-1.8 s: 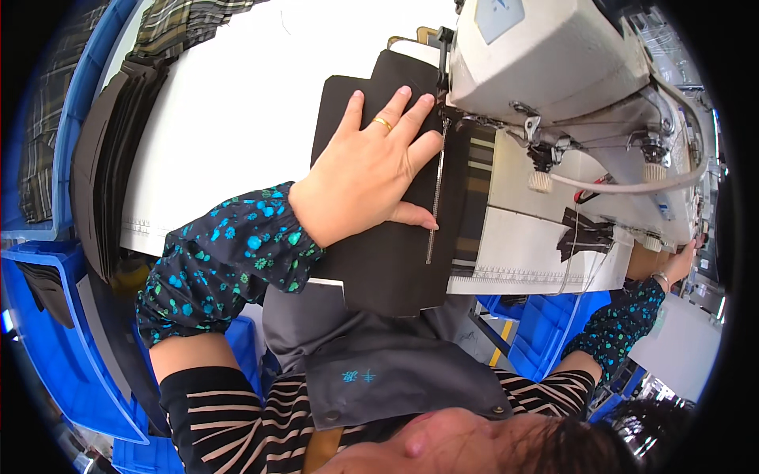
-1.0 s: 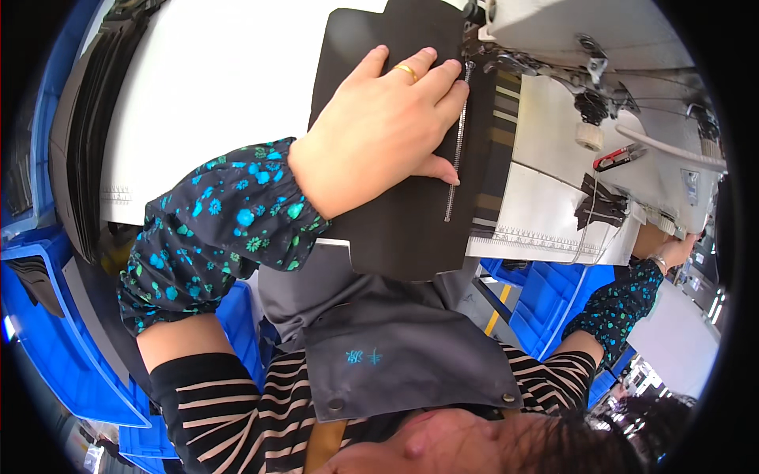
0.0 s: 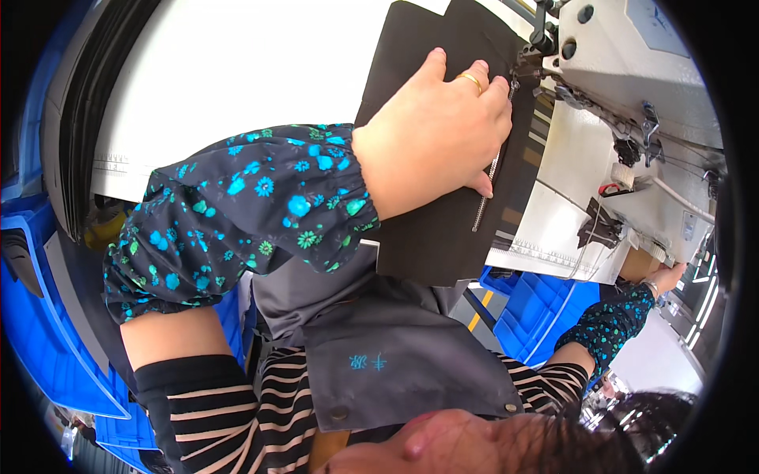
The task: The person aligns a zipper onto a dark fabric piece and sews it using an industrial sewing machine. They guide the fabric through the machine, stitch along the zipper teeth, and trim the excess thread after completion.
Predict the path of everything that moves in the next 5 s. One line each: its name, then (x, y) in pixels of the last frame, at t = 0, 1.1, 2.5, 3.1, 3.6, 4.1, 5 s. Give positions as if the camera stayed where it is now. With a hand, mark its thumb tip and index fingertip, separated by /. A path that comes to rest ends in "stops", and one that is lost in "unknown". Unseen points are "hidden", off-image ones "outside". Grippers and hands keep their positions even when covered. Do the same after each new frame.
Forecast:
dark fabric panel with zipper and plaid lining: (457, 152) (455, 144) (444, 140) (446, 135) (444, 138) (448, 132) (446, 126)
left hand: (475, 175)/(503, 97) (473, 171)/(499, 96) (452, 174)/(490, 93) (455, 172)/(488, 90) (455, 176)/(488, 92) (454, 163)/(494, 84) (453, 168)/(479, 92)
right hand: (684, 264)/(681, 252) (681, 263)/(679, 251) (486, 156)/(506, 118) (553, 118)/(557, 106) (568, 113)/(567, 99) (477, 157)/(500, 116) (478, 151)/(504, 83)

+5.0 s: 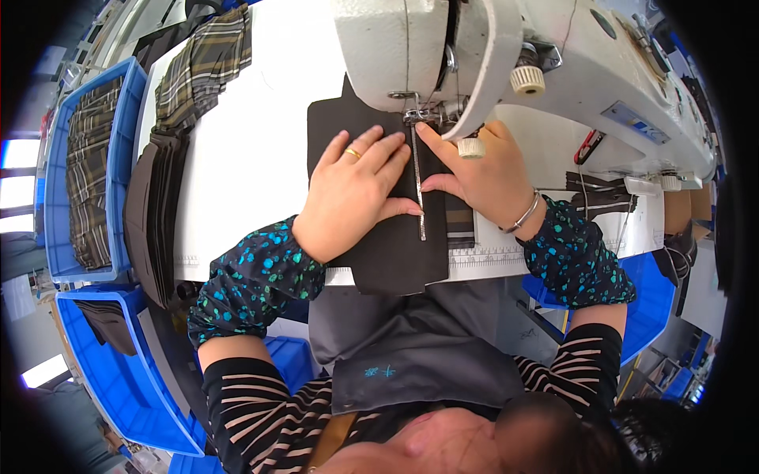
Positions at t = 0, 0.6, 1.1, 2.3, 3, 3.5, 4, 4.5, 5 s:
dark fabric panel with zipper and plaid lining: (391, 185) (391, 170) (391, 149) (390, 127) (391, 120) (389, 126) stops
left hand: (411, 213)/(403, 148) (410, 212)/(403, 150) (409, 211)/(402, 147) (401, 197)/(407, 162) (402, 211)/(407, 157) (402, 165)/(407, 149) (401, 175)/(414, 155) (402, 190)/(417, 169) (403, 191)/(417, 168)
right hand: (432, 190)/(419, 129) (429, 202)/(424, 150) (428, 211)/(422, 160) (439, 195)/(427, 170) (443, 173)/(450, 166) (441, 186)/(437, 177) (439, 185)/(438, 177) (448, 198)/(456, 200) (450, 197)/(457, 197)

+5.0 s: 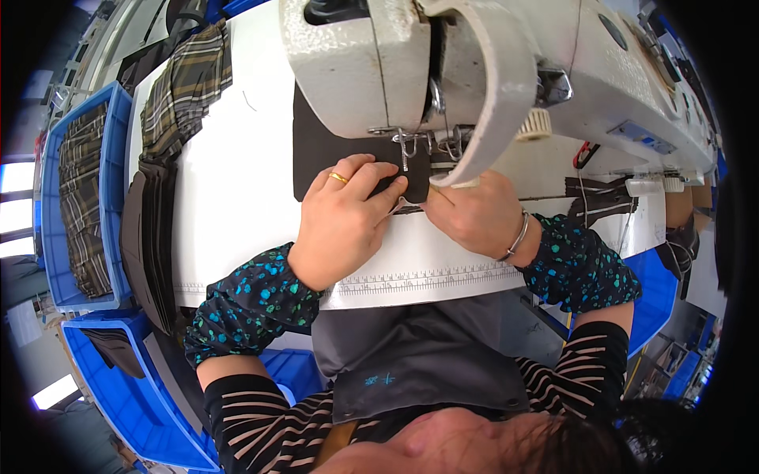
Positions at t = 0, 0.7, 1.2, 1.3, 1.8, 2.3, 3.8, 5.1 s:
dark fabric panel with zipper and plaid lining: (372, 141) (369, 141) (367, 141) (367, 140) (368, 146) (367, 141) (361, 137) (458, 146)
left hand: (389, 206)/(401, 181) (402, 220)/(402, 180) (395, 205)/(404, 176) (396, 204)/(404, 175) (388, 199)/(397, 173) (387, 197)/(401, 171) (395, 184)/(394, 152) (385, 182)/(391, 153)
right hand: (438, 209)/(446, 208) (431, 199)/(432, 184) (428, 201)/(417, 177) (427, 200)/(416, 177) (425, 195)/(426, 190) (426, 195)/(423, 185) (429, 179)/(410, 153) (421, 190)/(423, 185)

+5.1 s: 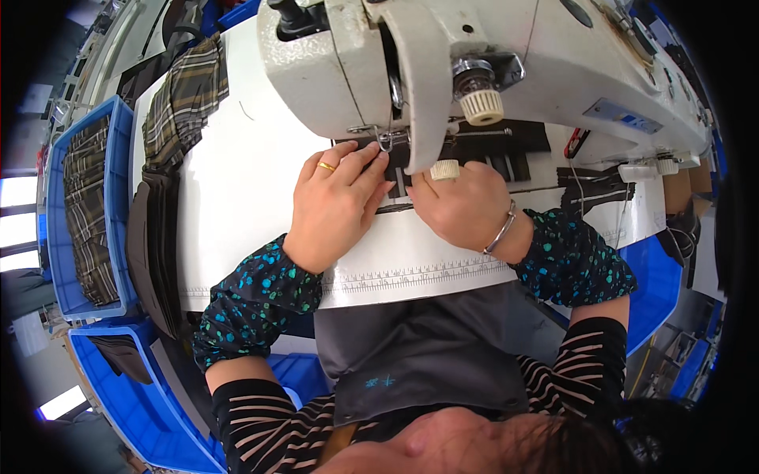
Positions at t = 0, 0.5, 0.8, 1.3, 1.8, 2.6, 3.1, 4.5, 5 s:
dark fabric panel with zipper and plaid lining: (451, 145) (447, 151) (460, 142) (456, 140) (475, 152) (475, 143) (442, 142) (431, 132) (428, 136)
left hand: (382, 183)/(386, 155) (380, 182)/(381, 158) (399, 192)/(406, 174) (411, 163)/(431, 126) (435, 163)/(447, 142) (415, 204)/(428, 177) (354, 164)/(350, 139) (347, 143)/(341, 138) (308, 124)/(319, 102)
right hand: (417, 189)/(419, 183) (515, 179)/(516, 159) unknown

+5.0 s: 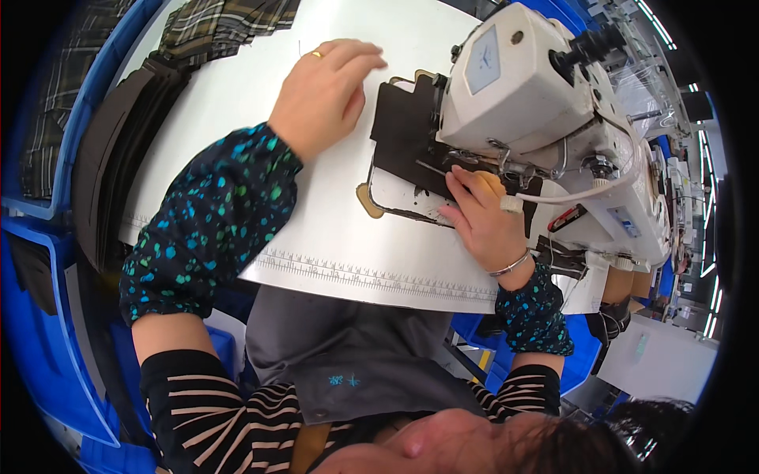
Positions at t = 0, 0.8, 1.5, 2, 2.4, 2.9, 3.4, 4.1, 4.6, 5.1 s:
dark fabric panel with zipper and plaid lining: (448, 160) (450, 169) (451, 170) (455, 167) (456, 166) (454, 173) (461, 169) (456, 169) (460, 167) (462, 171)
sewing machine handwheel: hidden hidden (665, 264) (668, 254) (663, 261) (650, 274) hidden hidden hidden hidden
left hand: (358, 97)/(381, 84) (397, 187)/(416, 165) (397, 185)/(422, 163) (401, 183)/(421, 164) (401, 184)/(422, 165) (409, 187)/(425, 170) (384, 180)/(407, 163) (372, 180)/(403, 164) (364, 171)/(395, 161) (371, 171)/(399, 160)
right hand: (443, 210)/(452, 180) (578, 242)/(580, 229) (663, 265)/(661, 261) (666, 262)/(660, 253) (655, 265)/(656, 259) (648, 280)/(646, 271) (442, 184)/(431, 162) (435, 183)/(439, 179) stops

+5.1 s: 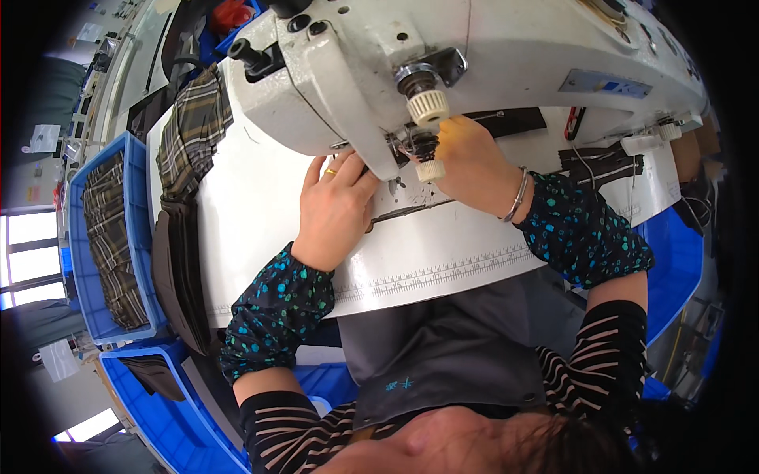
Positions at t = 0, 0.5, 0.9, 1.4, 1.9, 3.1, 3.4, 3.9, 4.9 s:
dark fabric panel with zipper and plaid lining: (441, 135) (444, 129) (440, 222) (449, 212) (451, 211) (436, 197) (410, 175) (401, 167) (428, 180)
left hand: (362, 186)/(379, 163) (361, 187)/(377, 163) (375, 191)/(386, 162) (395, 205)/(388, 170) (398, 210)/(390, 164) (380, 203)/(371, 164) (362, 237)/(358, 215) (383, 244)/(380, 229) (401, 264)/(390, 257)
right hand: (427, 162)/(421, 155) (439, 154)/(435, 141) (421, 213)/(420, 186) (427, 217)/(421, 176) (435, 231)/(420, 181) (432, 248)/(414, 186) (412, 248)/(392, 219) (405, 226)/(385, 204) (471, 241)/(455, 228)

